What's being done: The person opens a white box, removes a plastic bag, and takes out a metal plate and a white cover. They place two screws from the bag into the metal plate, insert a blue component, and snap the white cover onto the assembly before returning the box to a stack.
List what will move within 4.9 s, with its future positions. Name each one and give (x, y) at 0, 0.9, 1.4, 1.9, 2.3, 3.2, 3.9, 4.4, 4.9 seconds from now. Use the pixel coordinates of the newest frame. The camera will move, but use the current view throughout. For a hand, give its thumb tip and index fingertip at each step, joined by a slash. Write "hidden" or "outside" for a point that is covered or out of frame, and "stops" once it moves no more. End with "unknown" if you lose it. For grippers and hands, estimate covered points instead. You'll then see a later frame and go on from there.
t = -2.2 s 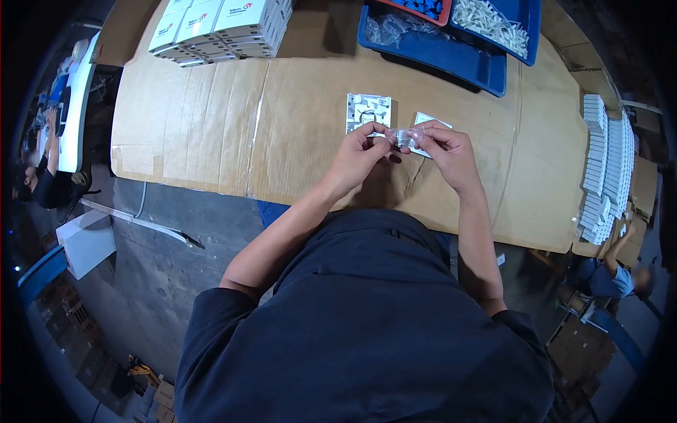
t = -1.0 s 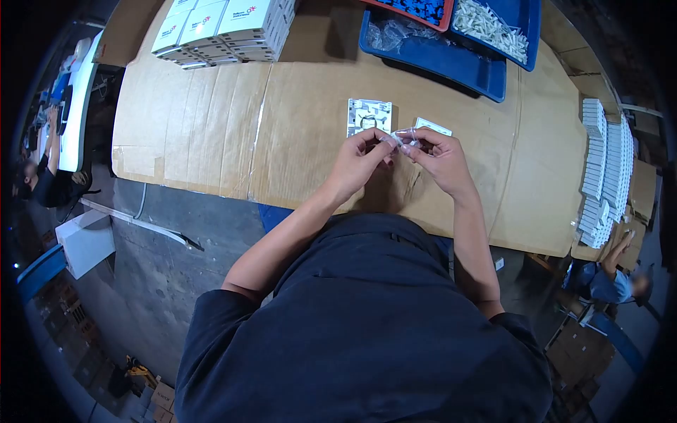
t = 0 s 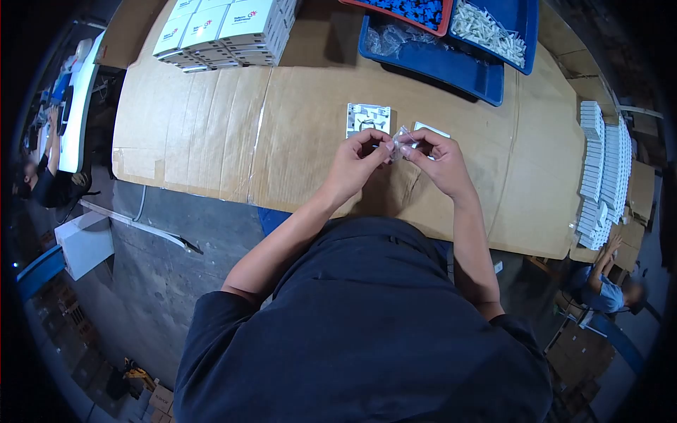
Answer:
small clear plastic bag: (400, 143) (388, 154) (385, 161) (391, 156) (396, 182) (391, 178) (388, 162) (388, 136) (386, 153)
small metal screw: hidden hidden hidden hidden hidden hidden (549, 32) (413, 114) (393, 144)
left hand: (390, 145)/(392, 146) (381, 129)/(391, 145) (393, 140)/(403, 155) (391, 137)/(408, 144) (392, 175)/(415, 182) (387, 159)/(408, 175) (379, 137)/(405, 159) (378, 107)/(410, 121) (383, 127)/(403, 140)
right hand: (405, 150)/(401, 143) (397, 164)/(389, 163) (402, 164)/(397, 159) (419, 129)/(412, 126) (494, 49)/(493, 46) (486, 15)/(484, 13) (550, 37)/(546, 31) (429, 119)/(424, 112) (402, 146)/(396, 139)

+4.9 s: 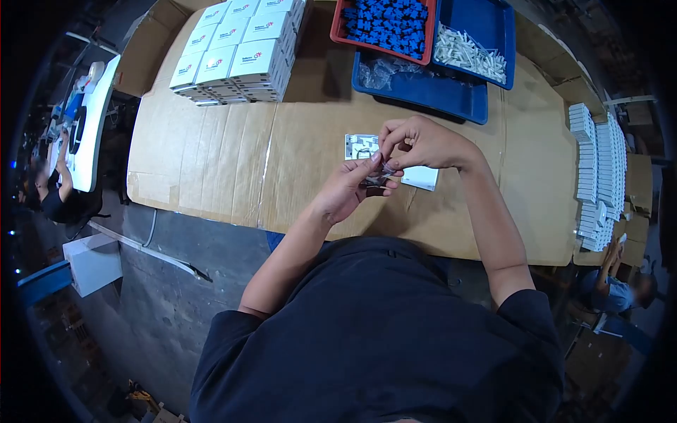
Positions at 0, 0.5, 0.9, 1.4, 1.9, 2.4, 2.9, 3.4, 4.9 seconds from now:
white wall plug with screw: hidden hidden hidden hidden hidden (479, 47) (450, 68) (390, 150) hidden
left hand: (373, 153)/(392, 163) (371, 151)/(391, 161) (371, 151)/(389, 160) (366, 149)/(391, 160) (366, 153)/(389, 161) (364, 151)/(389, 160) (360, 147)/(388, 152) (367, 145)/(391, 151) (375, 154)/(396, 163)
right hand: (391, 168)/(386, 163) (382, 158)/(376, 160) (378, 159)/(373, 169) (434, 89)/(429, 87) (463, 60)/(456, 54) (475, 46)/(475, 44) (457, 74)/(455, 69) (401, 151)/(395, 145) (422, 114)/(417, 115)

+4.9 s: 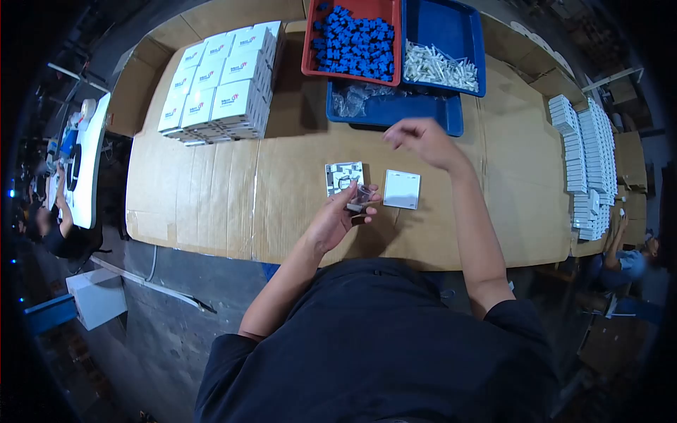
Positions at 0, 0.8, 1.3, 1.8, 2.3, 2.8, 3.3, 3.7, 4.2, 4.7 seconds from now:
small metal screw: hidden hidden (472, 84) (374, 177) hidden hidden hidden hidden hidden hidden
left hand: (351, 182)/(373, 188) (351, 185)/(373, 191) (347, 178)/(374, 182) (344, 176)/(370, 179) (347, 180)/(367, 184) (345, 180)/(367, 185) (356, 189)/(367, 189) (354, 183)/(357, 177) stops
right hand: (393, 137)/(389, 138) (445, 73)/(447, 72) (470, 90)/(464, 85) (390, 175)/(388, 169) (365, 187)/(362, 181) (364, 194)/(364, 189) (367, 179)/(369, 164) (370, 178)/(366, 165) (369, 177)/(363, 172) (369, 179)/(364, 174)

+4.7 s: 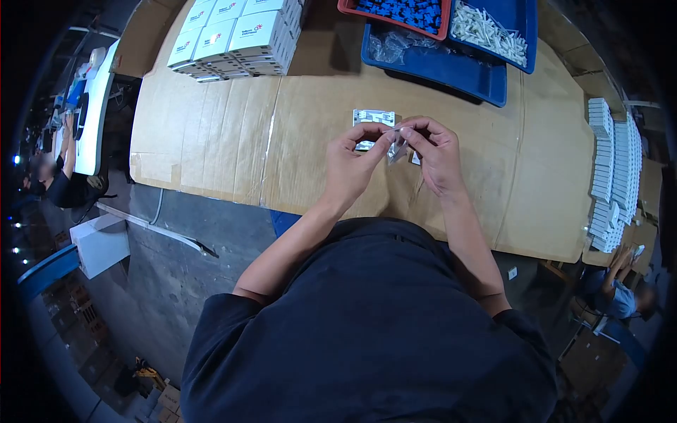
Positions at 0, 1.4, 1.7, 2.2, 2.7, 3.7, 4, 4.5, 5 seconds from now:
small clear plastic bag: (397, 146) (397, 142) (400, 148) (391, 142) (388, 142) (376, 135) stops
left hand: (389, 137)/(389, 130) (381, 138)/(387, 138) (385, 142)/(388, 139) (381, 137)/(381, 134) (380, 153)/(380, 131) (362, 137)/(362, 126) (360, 135)/(360, 127) (362, 143)/(361, 134) (368, 149)/(361, 135)
right hand: (406, 130)/(401, 125) (418, 151)/(413, 140) (410, 146)/(408, 138) (399, 149)/(396, 128) (400, 146)/(395, 129) (391, 135)/(391, 125) (386, 136)/(387, 130) (387, 132)/(387, 128) (392, 136)/(391, 132)

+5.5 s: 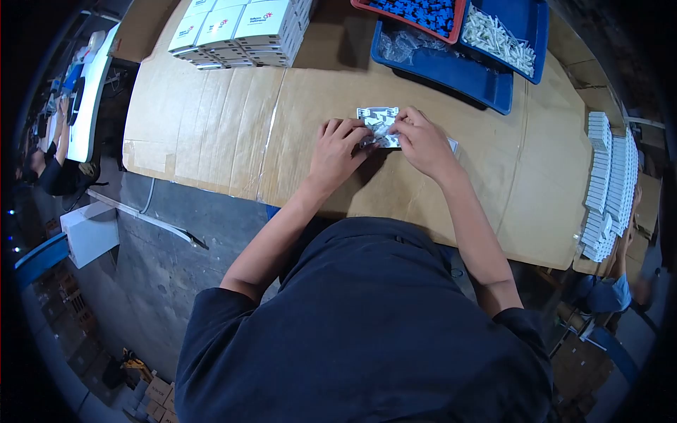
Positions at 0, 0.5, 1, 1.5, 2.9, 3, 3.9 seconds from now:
left hand: (374, 148)/(368, 135) (374, 148)/(367, 137) (373, 147)/(369, 135) (369, 150)/(368, 136) (366, 147)/(367, 132) (369, 146)/(368, 133) (381, 149)/(361, 105)
right hand: (402, 136)/(397, 135) (400, 136)/(399, 135) (401, 139)/(400, 137) (401, 139)/(393, 133) (403, 129)/(398, 128) (404, 127)/(397, 126) (436, 77)/(434, 72)

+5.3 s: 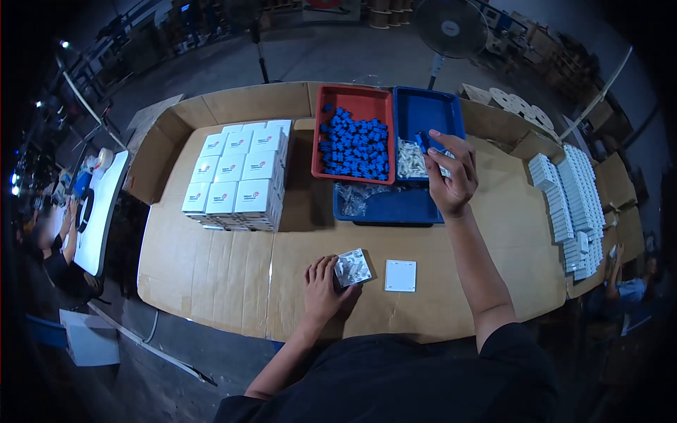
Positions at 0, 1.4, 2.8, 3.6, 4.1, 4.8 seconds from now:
small clear plastic bag: (352, 269) (352, 269) (354, 275) (341, 287) (355, 286) (356, 286)
white square box base: (352, 268) (353, 276) (354, 272) (342, 285) (358, 287) (358, 286)
white square cover: (400, 276) (400, 276) (400, 277) (398, 268) (382, 260) (356, 269)
blue plastic component: (422, 141) (347, 265) (349, 258) (356, 294) (373, 294) (375, 292)
left hand: (355, 285)/(336, 259) (356, 292)/(336, 261) (362, 291)/(339, 263) (323, 278)/(343, 263) (334, 272)/(363, 270) (333, 272)/(362, 269)
right hand: (424, 153)/(433, 152) (350, 270)/(347, 259) (405, 295)/(403, 276) (396, 283)/(399, 257) (391, 248)/(370, 241) (360, 274)/(349, 266)

